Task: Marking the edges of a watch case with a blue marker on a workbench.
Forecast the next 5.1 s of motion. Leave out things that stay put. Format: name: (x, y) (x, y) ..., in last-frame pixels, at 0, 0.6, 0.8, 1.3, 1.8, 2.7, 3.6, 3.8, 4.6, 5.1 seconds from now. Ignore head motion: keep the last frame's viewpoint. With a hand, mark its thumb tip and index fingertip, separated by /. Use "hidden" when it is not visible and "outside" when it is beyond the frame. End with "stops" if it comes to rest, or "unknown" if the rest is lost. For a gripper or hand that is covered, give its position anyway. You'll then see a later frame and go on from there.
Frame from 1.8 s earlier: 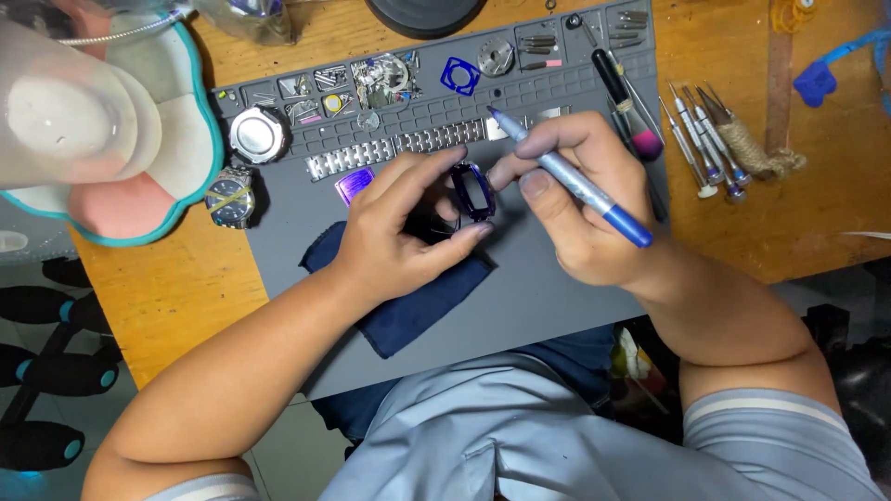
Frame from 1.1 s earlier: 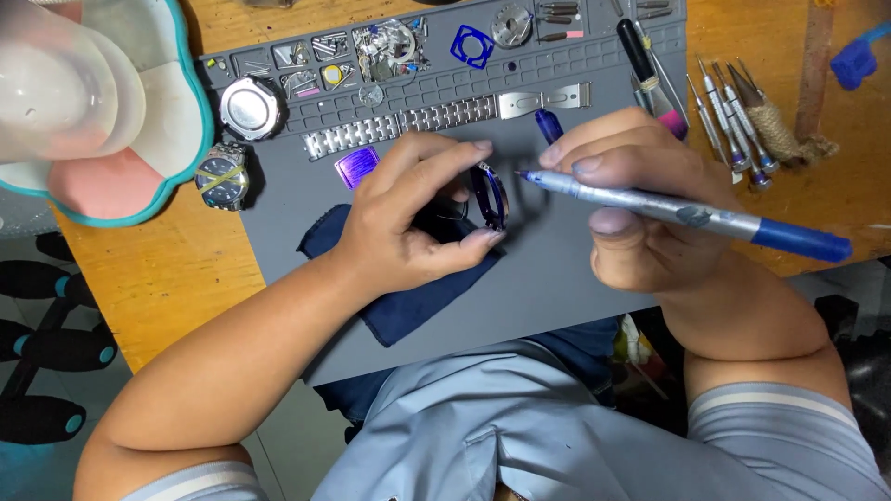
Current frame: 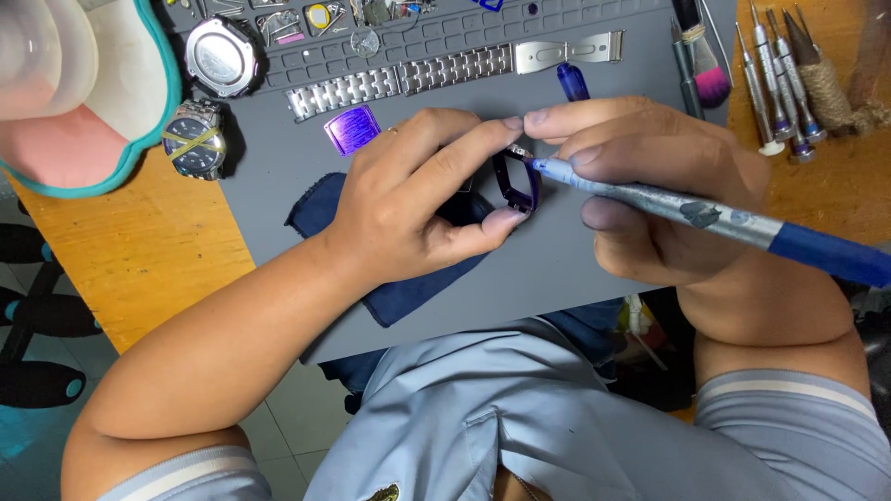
blue and silver marker pen: (707, 216) (717, 210) (708, 215) (705, 217) (707, 217) (713, 214) (698, 227) (696, 231) (690, 237) (696, 239)
right hand: (595, 208)/(593, 162) (599, 205)/(594, 164) (596, 208)/(593, 162) (587, 208)/(590, 161) (597, 208)/(590, 164) (602, 218)/(592, 172) (586, 238)/(580, 189) (584, 239)/(581, 196) (577, 247)/(573, 200) (583, 247)/(576, 199)

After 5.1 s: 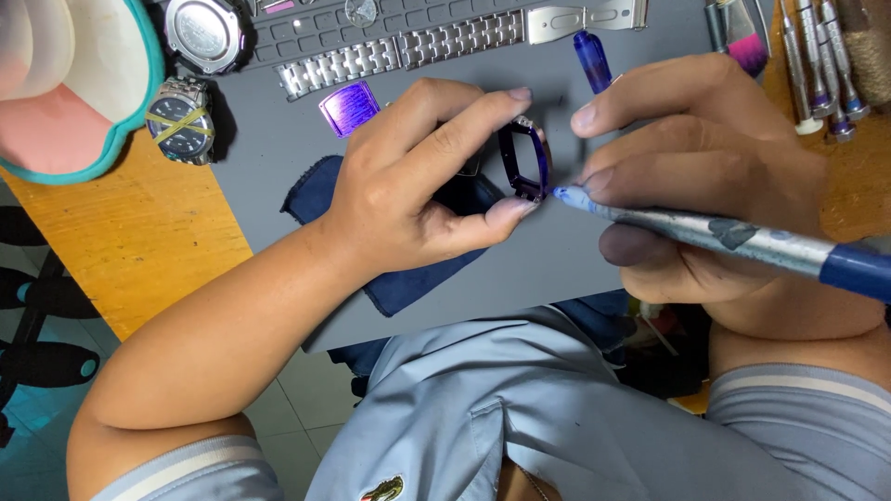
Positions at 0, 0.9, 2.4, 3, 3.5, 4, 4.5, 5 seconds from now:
blue and silver marker pen: (738, 238) (749, 237) (734, 232) (730, 229) (738, 231) (738, 235) (755, 225) (741, 233)
right hand: (604, 244)/(597, 189) (605, 239)/(606, 184) (599, 224)/(599, 166) (597, 228)/(596, 175) (604, 234)/(602, 176) (598, 241)/(596, 188) (616, 233)/(609, 178) (602, 235)/(605, 176)

